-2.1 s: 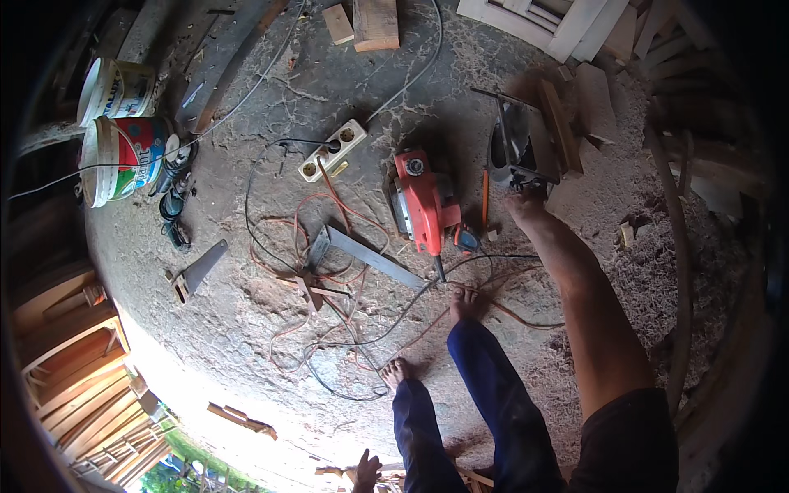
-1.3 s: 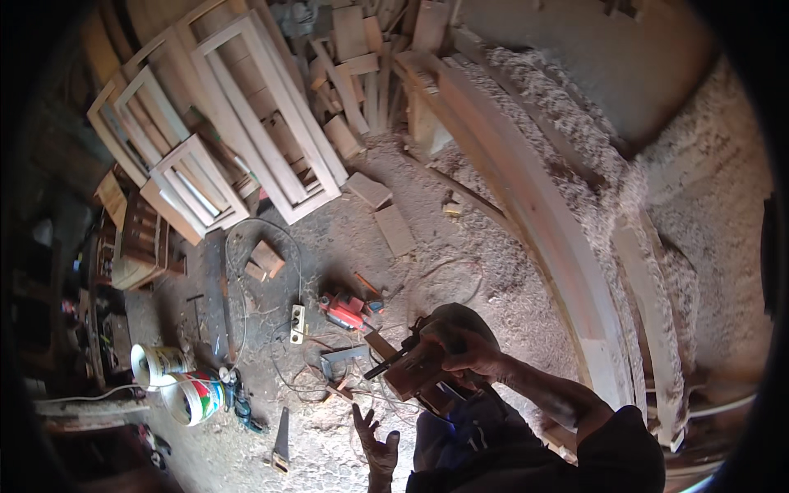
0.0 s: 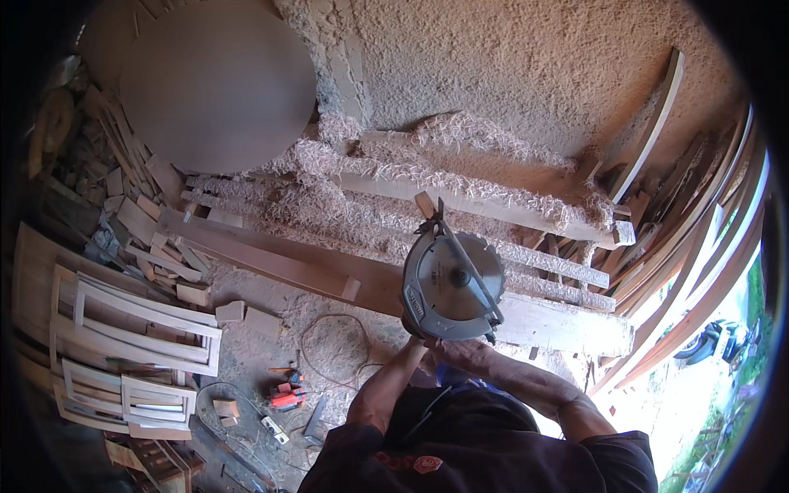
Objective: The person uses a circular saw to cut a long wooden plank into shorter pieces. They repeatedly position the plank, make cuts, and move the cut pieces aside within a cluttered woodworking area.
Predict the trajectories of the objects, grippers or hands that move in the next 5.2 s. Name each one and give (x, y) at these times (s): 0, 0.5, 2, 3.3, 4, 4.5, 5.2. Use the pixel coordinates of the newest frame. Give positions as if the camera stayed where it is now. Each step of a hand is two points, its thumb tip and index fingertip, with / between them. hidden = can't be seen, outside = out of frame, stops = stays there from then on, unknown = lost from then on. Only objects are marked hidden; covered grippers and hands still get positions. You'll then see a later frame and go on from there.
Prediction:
circular saw: (451, 281) (445, 291) (431, 277) (442, 288) (443, 287) (442, 286) (435, 275)
left hand: (446, 313)/(440, 298) (396, 296)/(395, 283) (394, 243)/(389, 225) (416, 255)/(412, 237) (419, 254)/(413, 237) (415, 253)/(408, 235) (411, 262)/(392, 245)
right hand: (429, 343)/(418, 326) (418, 337)/(411, 324) (444, 339)/(451, 326) (463, 352)/(445, 341) (467, 350)/(450, 341) (457, 350)/(442, 344) (461, 330)/(469, 325)

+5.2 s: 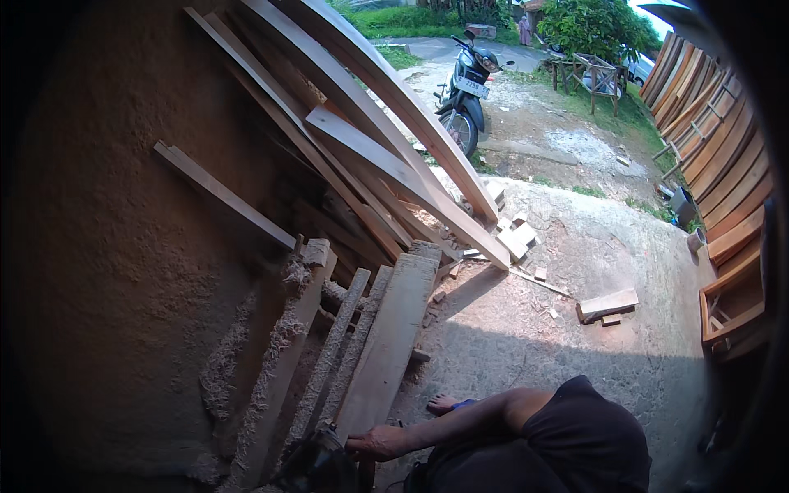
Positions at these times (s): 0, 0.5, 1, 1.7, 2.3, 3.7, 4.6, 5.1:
circular saw: (316, 466) (317, 459) (320, 461) (321, 460) (338, 467) outside stops
left hand: (304, 478)/(294, 482) (292, 453)/(279, 455) (293, 453)/(279, 456) (295, 464)/(283, 466) (311, 487)/(304, 483) outside outside outside
right hand: (360, 461)/(359, 451) (351, 455)/(351, 441) (343, 454)/(349, 457) (356, 453)/(355, 442) (378, 476)/(361, 482) outside outside outside

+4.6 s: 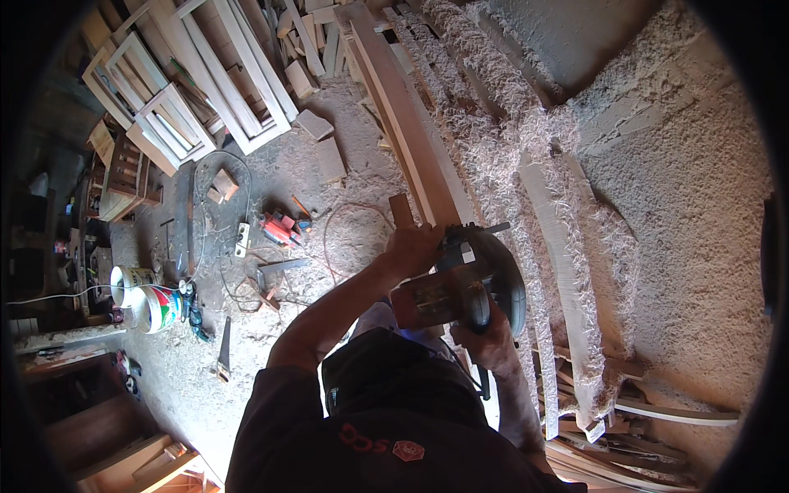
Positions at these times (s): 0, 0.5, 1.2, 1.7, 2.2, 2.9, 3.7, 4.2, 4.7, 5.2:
left hand: (450, 247)/(434, 241) (426, 266)/(401, 260) (442, 262)/(428, 247) (443, 260)/(428, 249) (438, 262)/(429, 251) (431, 258)/(429, 249) (430, 257)/(428, 250) (443, 257)/(432, 247) (442, 256)/(432, 246) (430, 255)/(435, 246)
right hand: (452, 332)/(468, 283) (457, 327)/(474, 286) (471, 331)/(479, 309) (472, 329)/(479, 315) (472, 328)/(480, 321) (471, 328)/(476, 316) (469, 327)/(472, 311) (474, 333)/(478, 318) (473, 330)/(476, 310) (457, 335)/(472, 304)

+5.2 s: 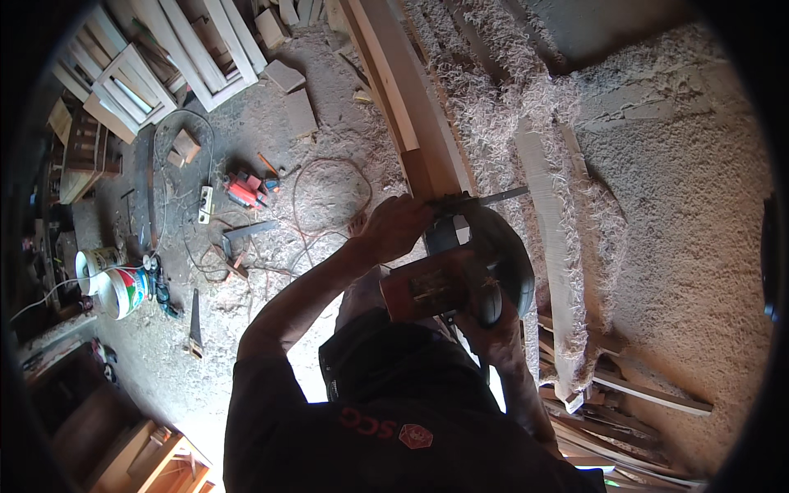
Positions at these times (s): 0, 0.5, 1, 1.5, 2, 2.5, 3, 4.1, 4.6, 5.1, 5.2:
circular saw: (466, 271) (461, 262) (463, 264) (465, 277) (461, 276) (459, 268) (460, 258) (430, 172) (415, 129) (396, 89) (392, 80)
left hand: (423, 227)/(428, 217) (440, 217)/(415, 215) (421, 224)/(426, 214) (408, 195)/(443, 147) (410, 196)/(446, 146) (408, 191)/(447, 149) (405, 180)/(440, 145) (350, 191)/(364, 191) (324, 129)/(340, 135) (310, 88)/(325, 98) (310, 80)/(323, 91)
right hand: (457, 321)/(471, 285) (449, 313)/(466, 264) (451, 312)/(467, 269) (467, 314)/(476, 303) (469, 316)/(477, 303) (468, 312)/(475, 300) (463, 304)/(470, 289) (414, 205)/(426, 170) (385, 142)/(393, 114) (361, 93)/(369, 73) (360, 82)/(369, 64)

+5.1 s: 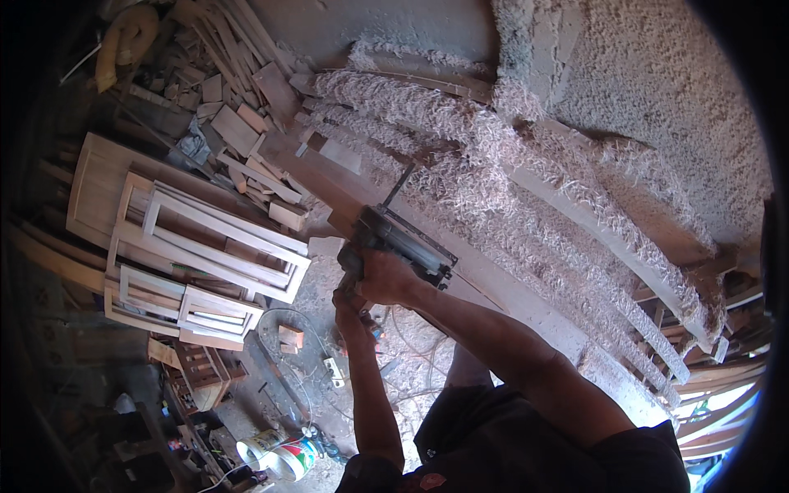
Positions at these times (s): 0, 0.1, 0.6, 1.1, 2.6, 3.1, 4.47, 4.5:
circular saw: (387, 249) (379, 244) (358, 227) (354, 225) (317, 196) (301, 183) (267, 157) (265, 154)
left hand: (333, 292)/(351, 285) (330, 286)/(346, 281) (321, 267)/(336, 263) (321, 260)/(334, 258) (291, 231)/(305, 230) (278, 216)/(294, 219) (247, 186)/(263, 189) (246, 185)/(262, 187)
right hand: (362, 284)/(358, 260) (355, 276)/(353, 253) (339, 256)/(340, 231) (342, 251)/(342, 232) (308, 215)/(309, 207) (290, 200)/(294, 193) (256, 170)/(258, 167) (254, 168)/(256, 165)

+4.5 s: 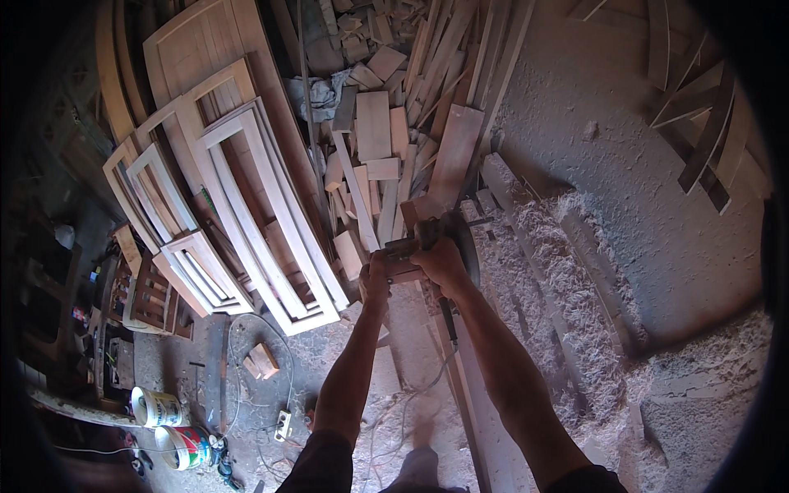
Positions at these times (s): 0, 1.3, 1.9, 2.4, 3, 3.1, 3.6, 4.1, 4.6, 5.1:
circular saw: (432, 246) outside hidden hidden hidden hidden hidden hidden outside outside
long wooden plank: (459, 357) (477, 439) (632, 427) (499, 487) (495, 471) (497, 476) (502, 492) (495, 443) (503, 471) (500, 460)
left hand: (377, 253)/(386, 264) (479, 411)/(463, 403) (636, 429)/(635, 388) outside/(529, 492) outside outside outside (514, 468)/(490, 456) outside/(506, 481) outside
right hand: (414, 261)/(417, 257) outside unknown

